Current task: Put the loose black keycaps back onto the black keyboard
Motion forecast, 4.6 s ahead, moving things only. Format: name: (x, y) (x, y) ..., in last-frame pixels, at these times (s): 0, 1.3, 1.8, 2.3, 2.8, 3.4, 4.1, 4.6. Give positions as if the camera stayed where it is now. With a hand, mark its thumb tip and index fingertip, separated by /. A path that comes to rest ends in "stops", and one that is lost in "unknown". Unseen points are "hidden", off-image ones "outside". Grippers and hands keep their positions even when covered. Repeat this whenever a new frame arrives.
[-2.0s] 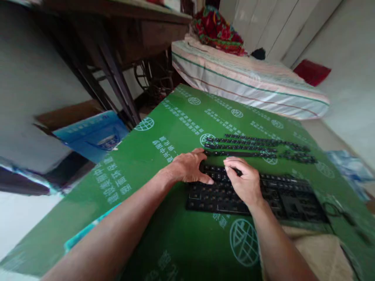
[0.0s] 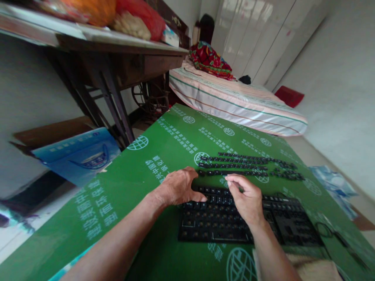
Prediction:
black keycap: (220, 154) (221, 152) (220, 153) (220, 150) (216, 199) (211, 208) stops
left hand: (206, 199)/(198, 181) (198, 185)/(191, 188) (199, 185)/(192, 189) (199, 185)/(192, 188) (201, 186)/(194, 188) (201, 188)/(193, 190) (203, 191)/(194, 191) (212, 202)/(197, 179)
right hand: (231, 183)/(226, 180) (222, 156)/(219, 153) (221, 156)/(219, 155) (220, 153)/(219, 153) (219, 201)/(215, 203) (215, 209)/(213, 212) stops

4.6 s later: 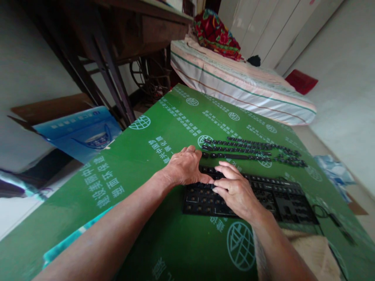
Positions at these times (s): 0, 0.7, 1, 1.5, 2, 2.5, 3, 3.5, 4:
left hand: (214, 181)/(199, 160) (214, 186)/(210, 160) (215, 187)/(209, 159) (215, 187)/(207, 157) (214, 187)/(206, 159) (216, 186)/(207, 155) (216, 184)/(207, 154) (212, 167)/(202, 165) (213, 180)/(202, 166)
right hand: (215, 187)/(212, 190) (215, 187)/(212, 188) (216, 187)/(215, 187) (216, 187)/(215, 188) (217, 187)/(217, 188) (231, 176)/(228, 177) (236, 173)/(233, 174) stops

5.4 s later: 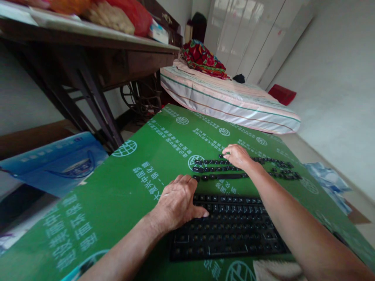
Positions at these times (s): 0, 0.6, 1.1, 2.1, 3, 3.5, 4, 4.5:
black keycap: (221, 156) (221, 155) (220, 154) (215, 217) (214, 220) stops
left hand: (205, 212)/(193, 196) (205, 201)/(193, 195) (205, 200)/(193, 194) (200, 188)/(194, 192) (212, 213)/(198, 193) (215, 214)/(199, 191) stops
right hand: (225, 157)/(222, 157) (222, 158)/(219, 155) (221, 159)/(219, 157) (218, 217)/(217, 219) (220, 215)/(215, 221) (219, 217)/(216, 222) (219, 218)/(215, 223) (221, 229)/(214, 218)

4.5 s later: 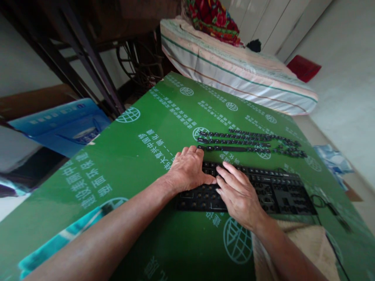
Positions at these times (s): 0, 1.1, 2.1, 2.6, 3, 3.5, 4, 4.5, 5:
left hand: (215, 179)/(201, 158) (208, 170)/(201, 163) (208, 170)/(200, 163) (208, 167)/(199, 162) (207, 164)/(198, 162) stops
right hand: (220, 190)/(214, 181) (221, 192)/(216, 182) (223, 191)/(221, 177) (238, 182)/(234, 171) (236, 181)/(232, 171) stops

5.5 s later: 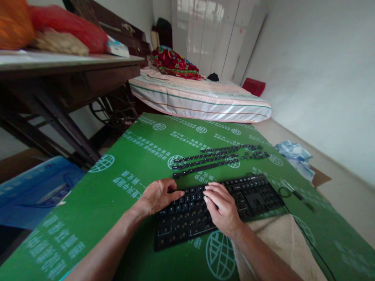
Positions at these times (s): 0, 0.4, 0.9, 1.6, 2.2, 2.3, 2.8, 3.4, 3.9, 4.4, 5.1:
right hand: (209, 198)/(202, 194) (209, 199)/(201, 195) (209, 200)/(201, 196) (209, 201)/(201, 197) (209, 202)/(200, 198) (209, 202)/(200, 198) (208, 202)/(201, 198) (208, 202)/(200, 198) (209, 202)/(200, 198) (208, 202)/(200, 199) (213, 186)/(207, 184)

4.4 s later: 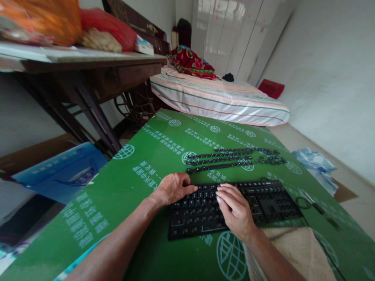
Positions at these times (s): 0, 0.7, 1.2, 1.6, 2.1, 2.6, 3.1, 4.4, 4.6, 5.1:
black keycap: (215, 150) (215, 150) (215, 150) (216, 150) (215, 149) (211, 164) (213, 201) stops
left hand: (195, 188)/(187, 189) (195, 189)/(187, 190) (194, 189)/(187, 190) (195, 190)/(187, 190) (194, 190)/(188, 191) (196, 190)/(189, 190) (197, 189)/(190, 189) (207, 201)/(203, 188) (207, 200)/(203, 188) (204, 193)/(202, 189)
right hand: (222, 199)/(214, 195) (228, 184)/(222, 181) (219, 151)/(216, 152) (217, 152)/(215, 152) (216, 153)/(215, 153) (212, 167)/(211, 166) (214, 203)/(212, 204) (213, 203)/(212, 207) (213, 202)/(211, 206) (215, 203)/(212, 203)

